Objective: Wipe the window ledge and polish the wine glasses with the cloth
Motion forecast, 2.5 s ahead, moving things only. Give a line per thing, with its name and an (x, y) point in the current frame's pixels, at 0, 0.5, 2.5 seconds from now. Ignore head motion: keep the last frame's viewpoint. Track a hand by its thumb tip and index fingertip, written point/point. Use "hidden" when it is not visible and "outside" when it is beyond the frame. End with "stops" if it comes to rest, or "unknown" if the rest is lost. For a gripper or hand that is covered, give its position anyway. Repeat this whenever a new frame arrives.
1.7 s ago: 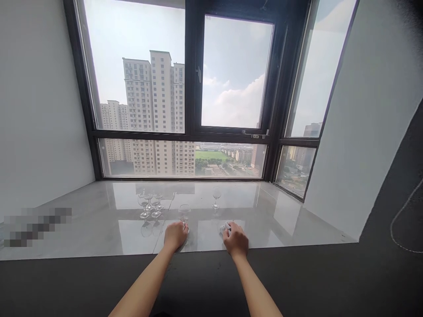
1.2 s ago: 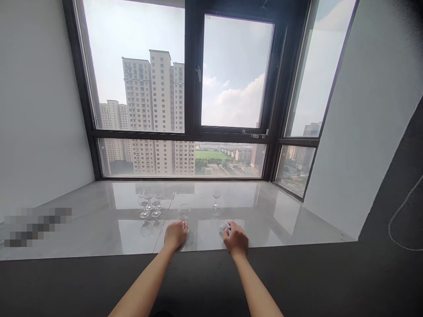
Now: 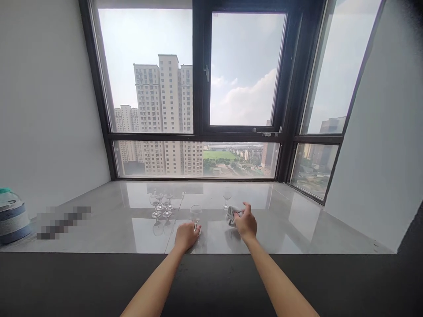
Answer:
light grey cloth: (233, 215) (190, 207) (187, 215)
right hand: (238, 212)/(243, 203) (191, 207)/(193, 194) (183, 210)/(186, 201)

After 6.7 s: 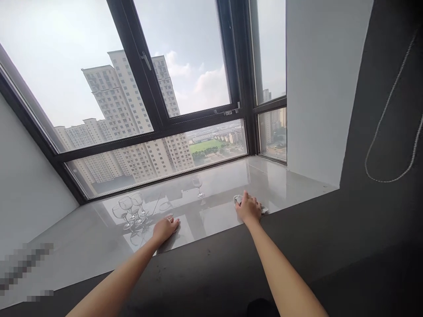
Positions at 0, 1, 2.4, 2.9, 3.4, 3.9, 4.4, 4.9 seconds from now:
clear wine glass: (166, 212) (198, 191) (201, 196) stops
clear wine glass: (137, 216) (137, 216) (137, 216) (137, 216) (139, 213) (150, 219) (156, 224) (160, 224)
left hand: (178, 220)/(174, 227) (207, 196)/(199, 196) (175, 213)/(173, 217) (135, 227)/(129, 230) (145, 218)/(141, 223) (156, 226)/(152, 232) (163, 231)/(160, 236) (165, 232)/(163, 238)

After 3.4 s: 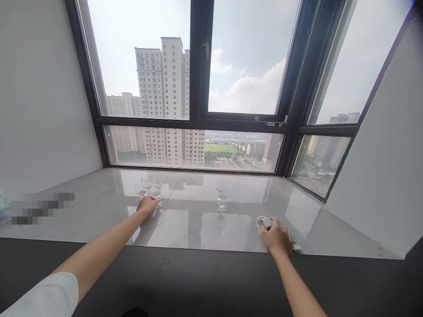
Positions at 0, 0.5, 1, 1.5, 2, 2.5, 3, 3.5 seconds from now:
light grey cloth: (266, 225) (266, 224) (264, 224) (267, 224) (265, 222) (175, 204) (168, 208) (167, 209)
clear wine glass: (156, 194) (166, 204) (172, 212) (176, 213) (177, 215) (175, 217) (177, 219) (176, 215)
left hand: (160, 201)/(155, 204) (170, 213)/(164, 217) (177, 221)/(172, 225) (177, 223)/(174, 228) (179, 225)/(177, 227) (177, 224)/(177, 224) (177, 226)/(178, 225) (177, 224)/(176, 229)
right hand: (264, 223)/(271, 219) (264, 223)/(270, 219) (264, 223)/(269, 220) (267, 224)/(273, 219) (259, 220)/(274, 214) (183, 206)/(181, 184) (163, 209)/(171, 186) (172, 202)/(175, 185)

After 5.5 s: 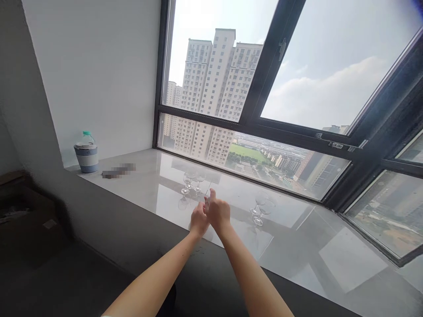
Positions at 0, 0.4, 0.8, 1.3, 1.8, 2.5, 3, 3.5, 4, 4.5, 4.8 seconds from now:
light grey cloth: (208, 203) (210, 201) (211, 202) (227, 199) (257, 220) (299, 250) (305, 250) stops
clear wine glass: (206, 209) (209, 209) (208, 211) (204, 208) (206, 200) (233, 214) (263, 214) (265, 214) (264, 212) stops
left hand: (209, 209)/(209, 209) (210, 211)/(211, 210) (214, 217)/(207, 219) (209, 205)/(203, 208) (205, 197)/(206, 197) (233, 224)/(232, 219) (270, 232)/(264, 230) (272, 230)/(265, 227) (268, 227)/(262, 225) (265, 225)/(262, 224) (263, 223)/(259, 222)
right hand: (208, 197)/(213, 188) (206, 193)/(210, 187) (212, 189)/(212, 186) (235, 190)/(239, 191) unknown

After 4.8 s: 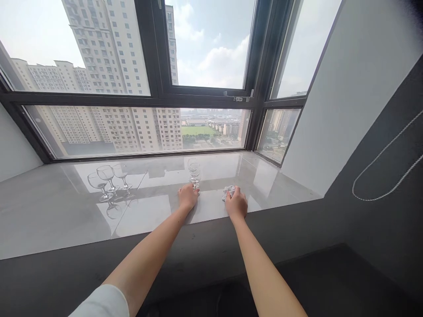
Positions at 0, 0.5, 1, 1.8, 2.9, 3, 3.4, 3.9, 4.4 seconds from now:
clear wine glass: (100, 186) (100, 186) (100, 186) (100, 186) (100, 186) (100, 186) (100, 186) (98, 191) (106, 201)
left hand: (198, 189)/(195, 189) (198, 189)/(195, 192) (194, 192)/(195, 191) (198, 190)/(196, 190) (195, 193)/(196, 188) (187, 192)/(189, 189) (115, 198)/(117, 200) (107, 193)/(101, 194) (114, 203)/(110, 212)

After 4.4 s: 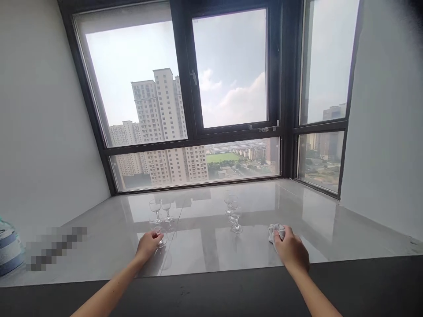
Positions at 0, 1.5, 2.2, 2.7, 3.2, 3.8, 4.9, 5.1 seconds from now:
clear wine glass: (157, 230) (169, 233) stops
left hand: (163, 233)/(159, 242) (174, 245)/(174, 242) (175, 245)/(173, 245) stops

